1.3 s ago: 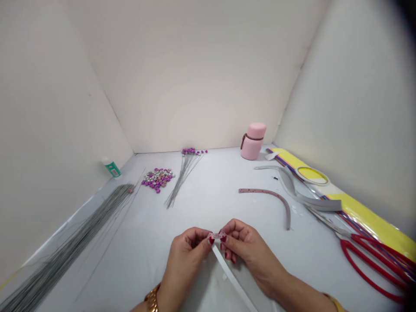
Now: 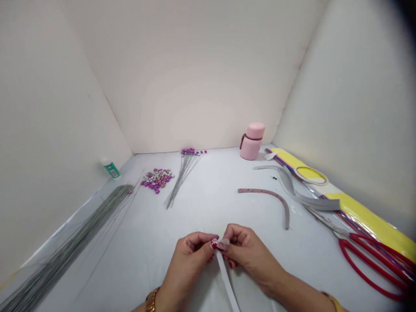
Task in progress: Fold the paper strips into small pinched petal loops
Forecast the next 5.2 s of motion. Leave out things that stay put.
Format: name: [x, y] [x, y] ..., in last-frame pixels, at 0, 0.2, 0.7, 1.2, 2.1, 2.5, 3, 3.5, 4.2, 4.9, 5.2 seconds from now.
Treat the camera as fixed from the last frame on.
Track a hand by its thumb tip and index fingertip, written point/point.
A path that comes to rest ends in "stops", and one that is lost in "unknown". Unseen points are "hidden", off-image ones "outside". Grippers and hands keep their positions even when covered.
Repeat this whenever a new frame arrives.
pink dotted paper strip: [220, 255] [220, 256] [218, 248] [209, 248] [221, 251] [222, 248] [220, 249] [219, 248] [219, 239] [212, 231] [212, 230]
left hand: [221, 242]/[222, 244] [220, 242]/[220, 247] [217, 238]/[218, 242] [203, 238]/[210, 234] [221, 243]/[223, 244] [223, 241]/[223, 240] [211, 229]/[212, 227] [209, 224]/[210, 221] [204, 214]/[206, 217] [204, 214]/[207, 212] [204, 214]/[207, 212]
right hand: [218, 240]/[227, 250] [215, 244]/[225, 250] [219, 241]/[221, 250] [228, 245]/[227, 236] [220, 235]/[225, 238] [221, 232]/[225, 236] [221, 240]/[216, 235] [217, 252]/[210, 239] [221, 246]/[212, 242] [217, 239]/[213, 243] [215, 234]/[215, 240]

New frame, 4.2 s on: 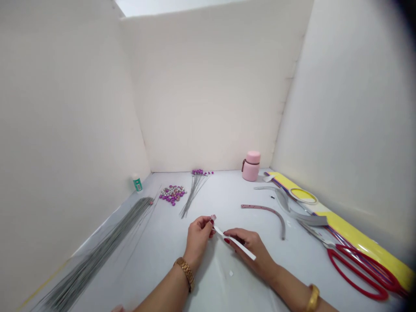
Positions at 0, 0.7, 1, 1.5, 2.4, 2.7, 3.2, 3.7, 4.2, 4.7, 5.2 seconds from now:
pink dotted paper strip: [226, 237] [220, 233] [221, 232] [228, 228] [231, 240] [232, 248] [225, 241] [225, 237] [227, 238] [229, 239] [237, 234]
left hand: [215, 218]/[216, 222] [214, 219]/[216, 219] [214, 219]/[216, 218] [217, 221]/[219, 223] [228, 234]/[232, 239] [228, 235]/[235, 241] [223, 226]/[226, 232] [223, 227]/[225, 233] [223, 227]/[226, 232] [228, 236]/[234, 241] [231, 244]/[232, 258]
right hand: [228, 239]/[221, 238] [225, 237]/[222, 242] [223, 233]/[223, 239] [235, 224]/[233, 229] [229, 232]/[229, 227] [231, 228]/[231, 234] [234, 245]/[221, 244] [227, 238]/[229, 245] [229, 231]/[229, 228] [229, 231]/[226, 230] [244, 215]/[241, 222]

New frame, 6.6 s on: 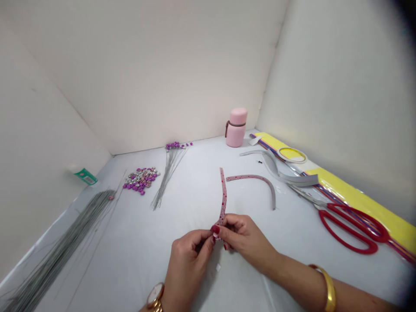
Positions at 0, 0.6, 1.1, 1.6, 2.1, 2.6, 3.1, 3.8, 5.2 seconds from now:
pink dotted paper strip: [222, 212] [217, 215] [216, 208] [219, 213] [221, 215] [217, 213] [217, 214] [215, 214] [215, 224]
left hand: [213, 235]/[222, 236] [212, 241]/[221, 236] [221, 238]/[224, 243] [219, 239]/[222, 244] [218, 237]/[220, 240] [217, 233]/[217, 239] [215, 234]/[217, 241] [213, 236]/[218, 244] [213, 233]/[211, 245]

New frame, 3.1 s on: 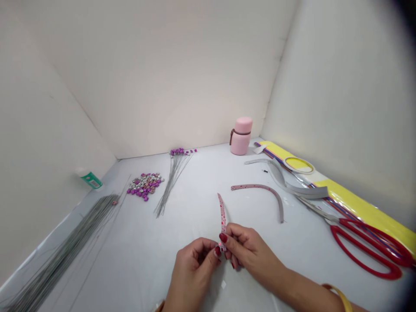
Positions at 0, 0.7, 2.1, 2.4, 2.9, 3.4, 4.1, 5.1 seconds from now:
pink dotted paper strip: [224, 225] [222, 225] [221, 237] [220, 241] [217, 236] [216, 240] [215, 240] [217, 243]
left hand: [221, 248]/[224, 255] [219, 249]/[225, 259] [220, 247]/[218, 260] [218, 247]/[222, 238] [217, 242]/[216, 242] [213, 241]/[212, 238] [214, 241]/[213, 241] [211, 249]/[219, 240]
right hand: [221, 235]/[226, 250] [219, 236]/[226, 247] [220, 244]/[220, 255] [219, 245]/[224, 256] [216, 249]/[218, 257] [215, 247]/[218, 263] stops

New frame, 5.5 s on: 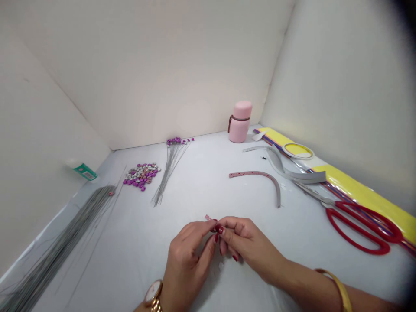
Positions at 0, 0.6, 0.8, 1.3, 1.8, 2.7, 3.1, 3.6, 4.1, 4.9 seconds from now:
left hand: [213, 238]/[220, 222] [209, 224]/[211, 226] [210, 224]/[211, 226] [210, 225]/[210, 220] [211, 227]/[212, 223] [216, 228]/[221, 229] [210, 224]/[212, 223] [211, 224]/[212, 221] [213, 225]/[214, 221] [212, 231]/[215, 218]
right hand: [215, 226]/[212, 238] [214, 232]/[216, 251] [213, 234]/[215, 250] [214, 234]/[216, 253] [215, 231]/[218, 249] [216, 223]/[214, 246] [212, 228]/[215, 250] [214, 229]/[215, 249] [214, 230]/[216, 247] [217, 221]/[214, 238]

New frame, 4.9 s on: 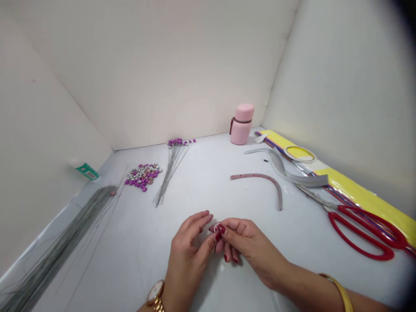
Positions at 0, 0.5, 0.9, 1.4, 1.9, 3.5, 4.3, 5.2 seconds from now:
left hand: [214, 233]/[217, 220] [212, 226]/[215, 227] [212, 226]/[214, 229] [214, 239]/[223, 233] [216, 228]/[219, 231] [212, 235]/[219, 229] unknown
right hand: [219, 223]/[216, 240] [214, 232]/[214, 251] [214, 235]/[212, 253] [219, 227]/[217, 248] [218, 226]/[216, 249] [216, 230]/[217, 248] [215, 228]/[213, 247] [216, 234]/[217, 249]

